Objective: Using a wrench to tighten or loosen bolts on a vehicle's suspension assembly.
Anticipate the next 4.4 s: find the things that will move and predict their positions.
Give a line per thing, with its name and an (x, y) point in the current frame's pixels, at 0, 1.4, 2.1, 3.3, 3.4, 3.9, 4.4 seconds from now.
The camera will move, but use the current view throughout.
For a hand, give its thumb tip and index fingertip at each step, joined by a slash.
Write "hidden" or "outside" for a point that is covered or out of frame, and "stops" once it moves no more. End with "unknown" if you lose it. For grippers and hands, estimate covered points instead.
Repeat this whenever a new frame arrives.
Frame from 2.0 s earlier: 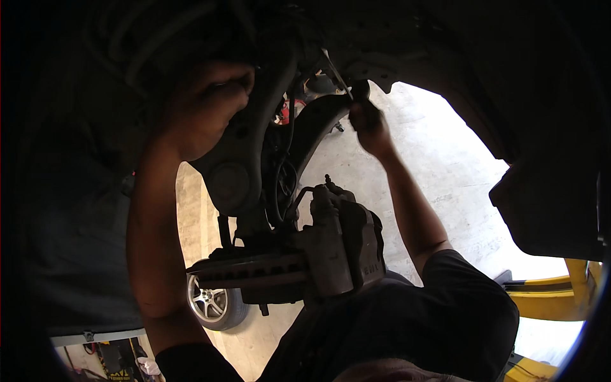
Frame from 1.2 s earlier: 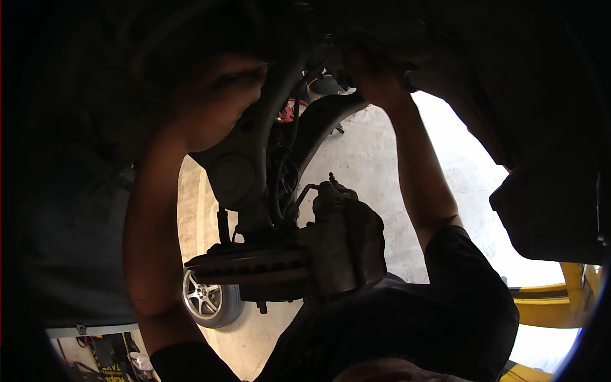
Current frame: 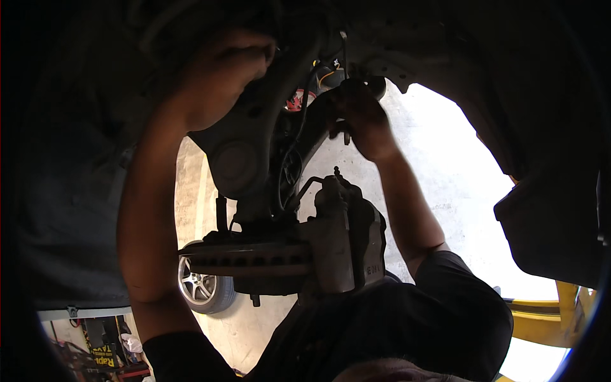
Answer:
silver combination wrench: (346, 88) (341, 84) (367, 62) (351, 72) (353, 70) (355, 77) (365, 96)
left hand: (257, 63)/(272, 46) (263, 57)/(279, 40) (259, 63)/(267, 55) (263, 59)/(271, 52) (262, 61)/(270, 54) (257, 69)/(265, 57) (266, 63)/(273, 51)
right hand: (344, 104)/(335, 87) (341, 103)/(340, 97) (361, 77)/(361, 73) (350, 75)/(351, 62) (354, 76)/(352, 66) (355, 74)/(356, 49) (347, 61)/(346, 50)

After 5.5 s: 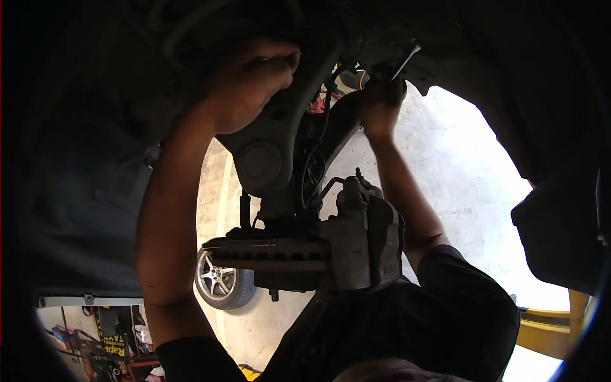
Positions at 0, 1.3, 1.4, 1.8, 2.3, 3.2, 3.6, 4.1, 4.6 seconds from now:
silver combination wrench: (393, 78) (376, 51) (406, 140) (418, 266) (422, 217) (402, 82) (370, 82) (379, 97) (402, 85)
left hand: (288, 72)/(294, 61) (282, 53)/(296, 43) (270, 69)/(277, 70) (280, 71)/(286, 73) (279, 96)/(286, 82) (290, 69)/(297, 58) (295, 66)/(300, 62) (288, 70)/(294, 60) (332, 61)/(310, 53)
right hand: (371, 75)/(373, 70) (370, 60)/(362, 37) (394, 139)/(391, 142) (412, 268)/(414, 273) (423, 214)/(419, 223) (373, 44)/(390, 56) (363, 89)/(374, 61) (375, 86)/(373, 62) (380, 54)/(374, 62)

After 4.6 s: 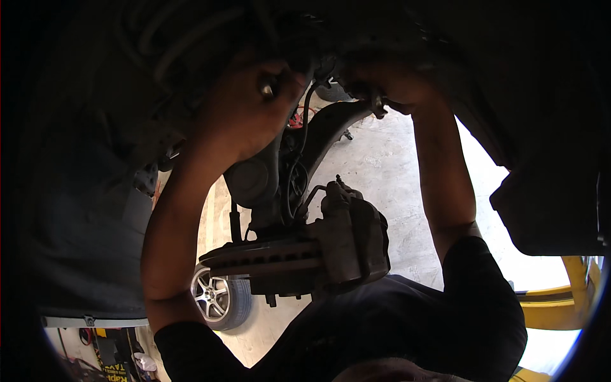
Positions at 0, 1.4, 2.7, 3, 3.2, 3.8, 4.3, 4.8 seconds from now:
silver combination wrench: (370, 94) (337, 87) (341, 85) (366, 89) (363, 85) (359, 106) (340, 84) (365, 78)
long metal socket wrench: (268, 89) (252, 72) (258, 77) (260, 81) (259, 82) (262, 78) stops
left hand: (304, 79)/(285, 73) (294, 76)/(283, 68) (288, 78)/(282, 68) stops
right hand: (348, 67)/(343, 75) (331, 95)/(335, 83) (340, 84)/(341, 64) (365, 76)/(358, 78) (359, 77)/(356, 73) (337, 81)/(337, 82) (336, 89)/(342, 68) (367, 79)/(366, 73)

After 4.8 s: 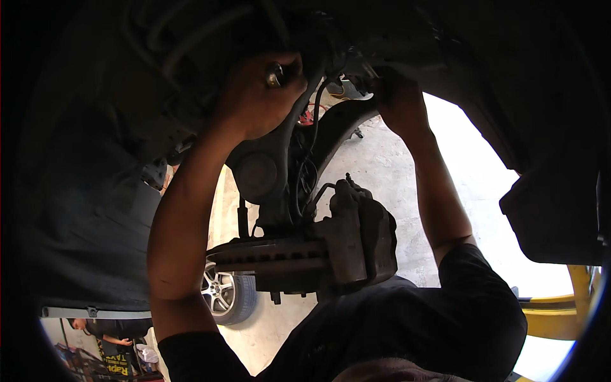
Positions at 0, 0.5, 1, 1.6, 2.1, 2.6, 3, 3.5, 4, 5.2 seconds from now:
silver combination wrench: (376, 76) (377, 93) (378, 110) (359, 82) (361, 78) (409, 82) (359, 82) (382, 67) (350, 40) hidden
long metal socket wrench: (275, 74) (279, 68) (271, 72) (274, 71) (276, 70) (289, 65) (278, 67) (275, 80) (271, 73) (302, 54)
left hand: (300, 78)/(294, 72) (301, 71)/(293, 69) (295, 77)/(285, 61) (302, 75)/(296, 69) (304, 78)/(296, 63) (315, 78)/(301, 63) (300, 73)/(290, 54) (309, 84)/(293, 73) (309, 77)/(298, 62) (319, 57)/(313, 46)
right hand: (377, 77)/(377, 72) (377, 59)/(388, 66) (359, 83)/(352, 62) (359, 84)/(358, 74) (365, 87)/(363, 78) (368, 57)/(360, 54) (357, 88)/(358, 77) (359, 65)/(357, 60) (341, 49)/(330, 31) (425, 265)/(429, 270)

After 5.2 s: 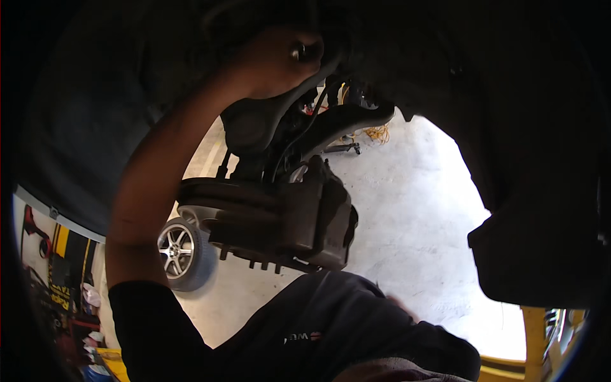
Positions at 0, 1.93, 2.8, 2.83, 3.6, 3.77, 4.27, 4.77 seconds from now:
silver combination wrench: hidden (400, 125) (288, 30) (286, 29) (374, 137) (367, 167) (363, 107) (356, 118)
long metal socket wrench: (301, 52) (370, 59) (264, 64) (267, 64) (287, 38) (274, 36) (286, 57) (279, 53)
left hand: (314, 57)/(313, 47) outside (263, 85)/(275, 61) (271, 80)/(280, 56) (311, 40)/(293, 44) (301, 37)/(290, 43) (306, 59)/(289, 46) (293, 57)/(292, 53)
right hand: (376, 289)/(379, 295) (400, 88)/(410, 73) (297, 52)/(308, 39) (294, 50)/(306, 36) (364, 139)/(362, 149) (363, 163)/(364, 170) (354, 93)/(353, 80) (347, 94)/(347, 74)

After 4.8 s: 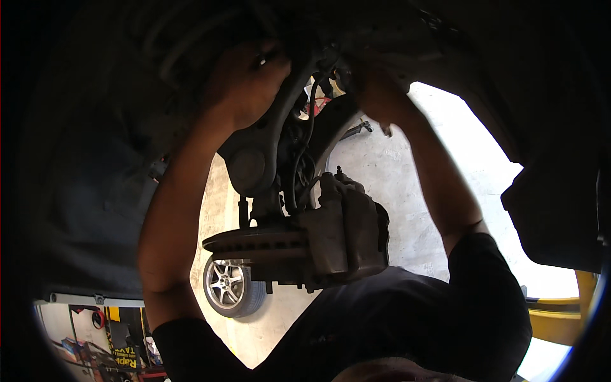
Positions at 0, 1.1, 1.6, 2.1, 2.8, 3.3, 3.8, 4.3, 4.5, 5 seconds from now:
silver combination wrench: (370, 100) (378, 60) (366, 73) (387, 81) (387, 80) (376, 91) (373, 95) (351, 78) (360, 72) (374, 96)
left hand: (280, 60)/(278, 55) (285, 71)/(275, 65) (280, 65)/(272, 58) (280, 70)/(271, 68) (284, 72)/(274, 68) (288, 70)/(278, 65) (282, 73)/(275, 55) (283, 67)/(275, 57) (285, 66)/(274, 57) (280, 85)/(271, 56)
right hand: (353, 77)/(346, 56) (352, 58)/(350, 56) (353, 85)/(357, 64) (353, 56)/(351, 61) (356, 56)/(343, 49) (362, 69)/(343, 50) (353, 73)/(353, 78) (348, 81)/(348, 69) (348, 83)/(350, 74) (356, 73)/(351, 67)

